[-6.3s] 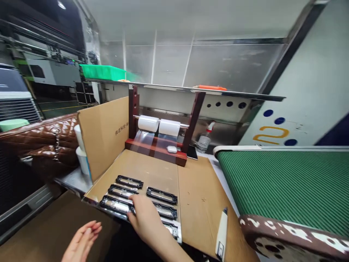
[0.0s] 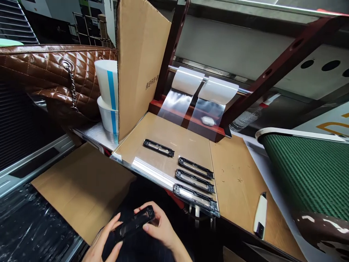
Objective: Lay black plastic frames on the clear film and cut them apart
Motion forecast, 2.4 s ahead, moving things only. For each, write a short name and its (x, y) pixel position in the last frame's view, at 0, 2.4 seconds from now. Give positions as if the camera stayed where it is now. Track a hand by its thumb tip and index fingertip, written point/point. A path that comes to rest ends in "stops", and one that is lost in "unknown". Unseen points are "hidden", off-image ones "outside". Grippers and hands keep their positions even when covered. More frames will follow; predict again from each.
right hand: (143, 228)/(140, 211) (219, 220)/(219, 193)

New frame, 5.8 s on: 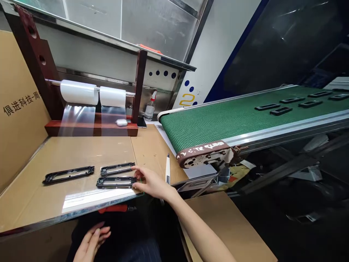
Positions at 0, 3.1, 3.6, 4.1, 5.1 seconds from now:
black plastic frame: (117, 169) (118, 171) (120, 195) (124, 199) (120, 195)
right hand: (135, 187)/(131, 169) (124, 174)/(118, 160) (128, 200)/(121, 180) (134, 204)/(126, 182) (131, 199)/(123, 181)

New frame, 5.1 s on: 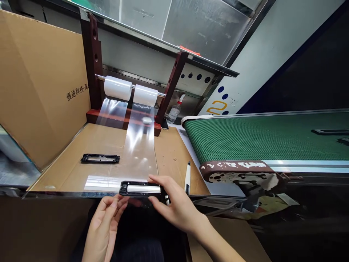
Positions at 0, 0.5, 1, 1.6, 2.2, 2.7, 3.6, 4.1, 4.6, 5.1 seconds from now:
black plastic frame: (100, 159) (100, 159) (100, 159) (100, 159) (100, 159) (98, 158) (98, 156) (98, 154) (99, 159) (96, 164)
black plastic frame: (142, 189) (136, 192) (135, 192) (140, 189) (141, 188) (135, 187) stops
left hand: (116, 199)/(116, 202) (116, 199)/(116, 200) (119, 203)/(117, 188) (122, 202)/(115, 186) (93, 212)/(89, 197) (54, 223)/(60, 212) (74, 172)/(79, 161) (79, 170)/(80, 157) (82, 168)/(72, 157) (60, 178)/(54, 167)
right hand: (154, 196)/(150, 177) (146, 201)/(141, 182) (145, 200)/(141, 184) (150, 197)/(146, 183) (146, 185)/(142, 173) (106, 161)/(101, 153) (106, 160)/(103, 151) (107, 159)/(104, 150) (106, 165)/(101, 156) (106, 167)/(101, 157)

